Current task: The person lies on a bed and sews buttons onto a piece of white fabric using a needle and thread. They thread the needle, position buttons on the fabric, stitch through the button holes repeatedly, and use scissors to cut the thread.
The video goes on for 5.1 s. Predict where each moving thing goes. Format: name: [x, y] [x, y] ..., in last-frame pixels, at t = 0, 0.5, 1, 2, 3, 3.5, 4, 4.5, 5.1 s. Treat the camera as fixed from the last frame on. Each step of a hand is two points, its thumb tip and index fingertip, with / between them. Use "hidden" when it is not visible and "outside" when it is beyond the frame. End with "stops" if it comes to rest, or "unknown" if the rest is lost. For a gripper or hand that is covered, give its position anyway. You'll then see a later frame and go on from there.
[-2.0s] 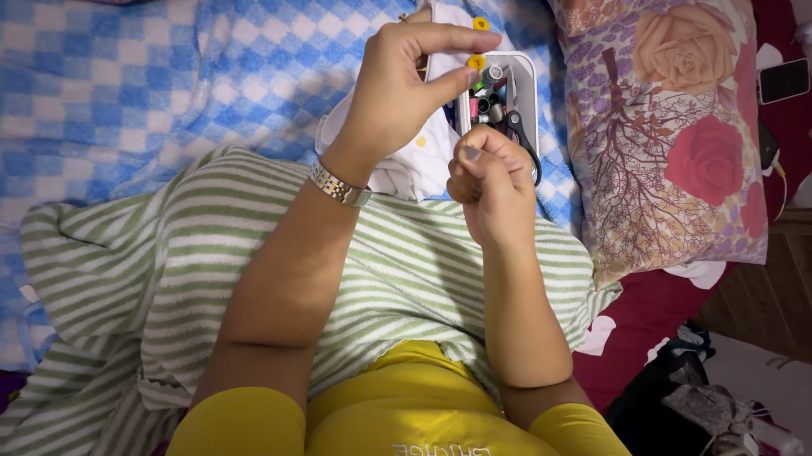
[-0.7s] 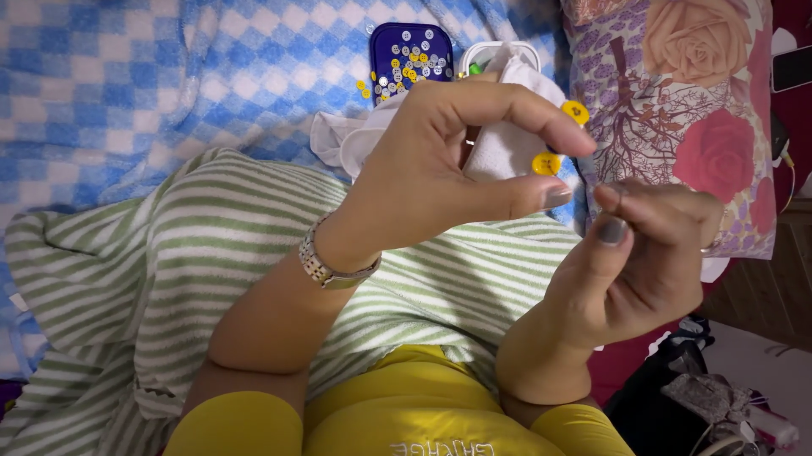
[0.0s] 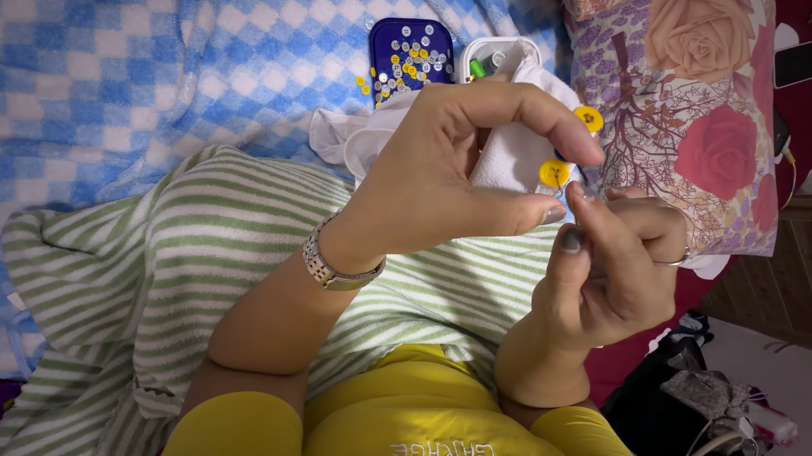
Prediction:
white garment with yellow and blue buttons: [511, 155] [512, 157] [527, 153] [449, 161] [431, 155] [516, 140] [522, 150] stops
sewing needle with dark thread: [563, 190] [565, 188] [599, 181] hidden hidden [603, 191] [583, 192] stops
left hand: [544, 210]/[570, 169] [546, 211]/[574, 170] [564, 181]/[593, 152] [502, 111]/[519, 86] [467, 77]/[486, 26] [546, 173]/[570, 142] [545, 188]/[572, 158] [552, 190]/[576, 164] [549, 190]/[572, 164]
right hand: [569, 222]/[581, 195] [564, 230]/[580, 195] [592, 213]/[608, 180] [596, 97]/[609, 106] [675, 152]/[678, 143] [615, 218]/[618, 202] [602, 207]/[603, 199] [599, 204]/[601, 196] [588, 197]/[594, 193]

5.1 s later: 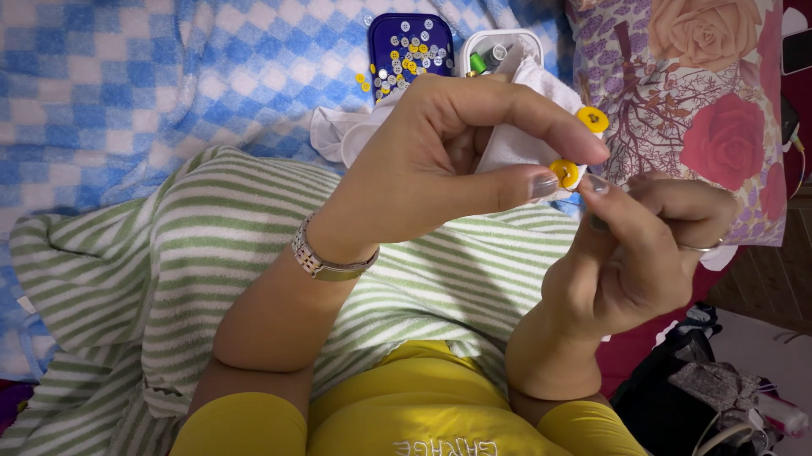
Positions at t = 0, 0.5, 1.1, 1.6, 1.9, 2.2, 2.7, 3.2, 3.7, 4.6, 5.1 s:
white garment with yellow and blue buttons: [513, 147] [524, 151] [429, 154] [381, 126] [377, 123] [398, 131] [487, 112] [481, 101] [485, 121] [410, 97] [496, 131]
sewing needle with dark thread: [575, 184] hidden hidden hidden hidden hidden hidden [570, 147] [536, 128] [544, 129] [596, 129]
left hand: [542, 185]/[564, 158] [545, 182]/[583, 158] [461, 61]/[472, 25] outside outside [406, 0]/outside [513, 120]/[553, 99] [510, 115]/[538, 78] [516, 136]/[549, 98] [521, 133]/[569, 103] [507, 155]/[576, 99]
right hand: [585, 191]/[590, 186] [607, 185]/[587, 173] [731, 213]/[747, 205] [776, 299]/outside [781, 312]/outside [708, 242]/[727, 231] [521, 142]/[523, 142] [590, 150]/[602, 109] [550, 158]/[557, 141] [553, 132]/[589, 125] [556, 133]/[518, 107]

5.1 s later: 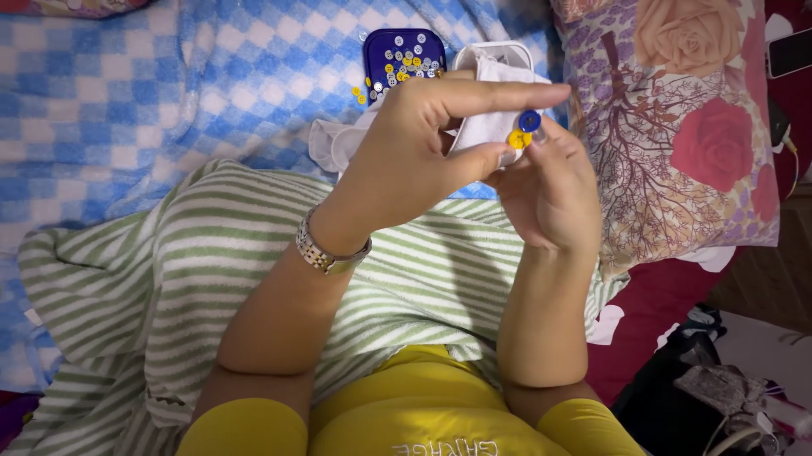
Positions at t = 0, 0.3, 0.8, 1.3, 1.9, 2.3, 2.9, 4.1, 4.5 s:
white garment with yellow and blue buttons: [482, 129] [488, 137] [433, 100] [407, 141] [476, 145] [485, 157] [487, 159] [489, 154] [483, 149]
sewing needle with dark thread: [583, 128] [604, 129] [628, 130] [611, 144] [543, 168] hidden hidden hidden hidden
left hand: [494, 152]/[555, 96] [505, 156]/[560, 121] [470, 125]/[491, 52] [445, 83]/[445, 15] [509, 177]/[540, 118] [504, 195]/[546, 133] [524, 199]/[551, 143] [527, 195]/[533, 165] [525, 191]/[522, 167]
right hand: [542, 131]/[506, 109] [549, 110]/[506, 90] [654, 121]/[656, 125] [619, 137]/[611, 146] [551, 165]/[558, 164] [546, 162]/[553, 163] [537, 176]/[551, 175] [546, 179]/[556, 172] [539, 182]/[552, 173]

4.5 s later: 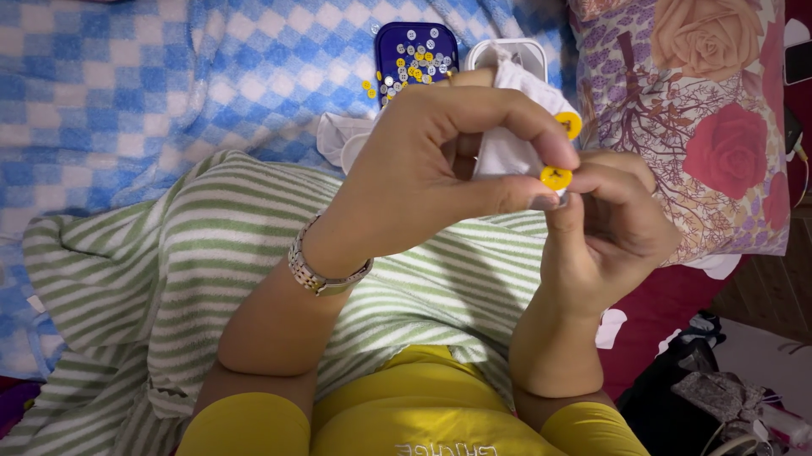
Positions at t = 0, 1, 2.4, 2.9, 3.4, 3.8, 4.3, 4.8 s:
white garment with yellow and blue buttons: [505, 152] [513, 153] [487, 124] [421, 147] [377, 118] [372, 115] [453, 149] [507, 121]
sewing needle with dark thread: hidden hidden [533, 126] [605, 306] [686, 338] [709, 337] [575, 214] [542, 129]
left hand: [548, 198]/[546, 173] [546, 199]/[553, 168] [511, 132]/[523, 106] [429, 30]/[439, 12] outside outside [484, 77]/[502, 31] [527, 135]/[574, 89]
right hand: [557, 186]/[570, 177] [566, 190]/[576, 176] [534, 144]/[541, 141] [623, 323]/[633, 307] [688, 346]/[696, 334] [709, 333]/[723, 323] [591, 229]/[602, 211] [548, 152]/[558, 138]

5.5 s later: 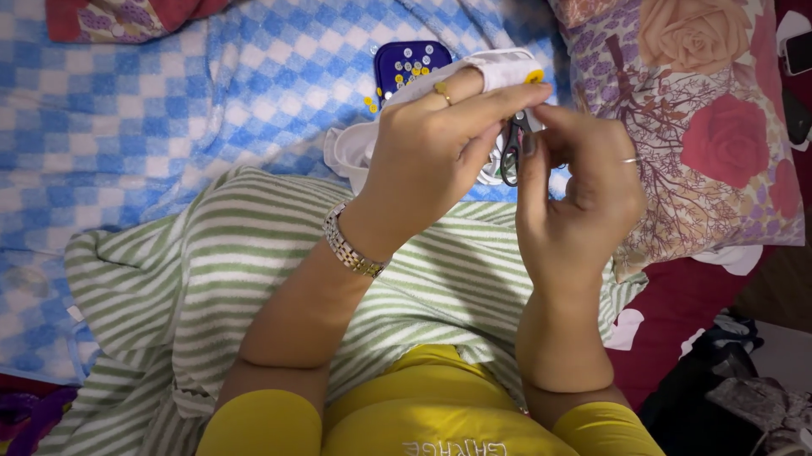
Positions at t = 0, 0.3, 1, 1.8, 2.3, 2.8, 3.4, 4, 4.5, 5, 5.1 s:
white garment with yellow and blue buttons: [488, 73] [479, 134] [475, 135] [467, 114] [478, 138] [476, 140] [465, 143] [463, 148] [477, 153] [481, 166] [483, 166]
sewing needle with dark thread: [528, 117] hidden hidden hidden hidden hidden hidden hidden [542, 157] hidden hidden
left hand: [499, 126]/[543, 89] [505, 148]/[538, 108] [481, 153]/[532, 118] [496, 163]/[533, 64] [505, 185]/[545, 81] [496, 191]/[538, 86] [471, 204]/[531, 92] [488, 195]/[529, 92] [510, 194]/[544, 105] [517, 195]/[533, 164] [517, 197]/[530, 167]
right hand: [528, 132]/[544, 118] [580, 119]/[567, 115] [524, 126]/[490, 95] [584, 112]/[576, 100] [525, 154]/[509, 146] [545, 143]/[537, 126] [482, 159]/[481, 149] [527, 110]/[518, 112] [566, 152]/[583, 117] [535, 162]/[545, 163] [533, 165]/[542, 165]

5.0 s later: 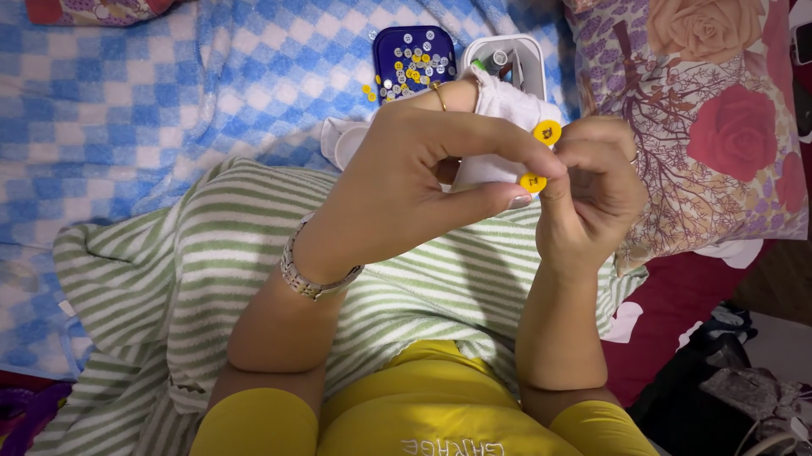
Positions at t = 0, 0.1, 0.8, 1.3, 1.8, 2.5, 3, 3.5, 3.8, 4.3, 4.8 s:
white garment with yellow and blue buttons: [485, 170] [487, 170] [489, 155] [485, 163] [486, 161] [488, 158] [492, 163] [486, 159] [484, 153] [478, 129] [471, 128]
sewing needle with dark thread: hidden hidden hidden hidden hidden hidden hidden hidden hidden [530, 136] [533, 193]
left hand: [521, 200]/[539, 169] [522, 201]/[536, 172] [519, 197]/[537, 163] [524, 212]/[529, 179] [529, 210]/[536, 170] [524, 200]/[541, 164] [532, 211]/[537, 182] [522, 195]/[530, 165] [519, 189]/[529, 156] [509, 157]/[516, 128] [499, 130]/[507, 103]
right hand: [540, 163]/[550, 163] [538, 166]/[547, 165] [542, 177]/[546, 167] [536, 171]/[540, 171] [540, 176]/[541, 169] [541, 175]/[545, 160] [547, 181]/[553, 173] [545, 176]/[546, 172] [539, 170]/[543, 166] [539, 146]/[585, 127] [502, 180]/[518, 184]

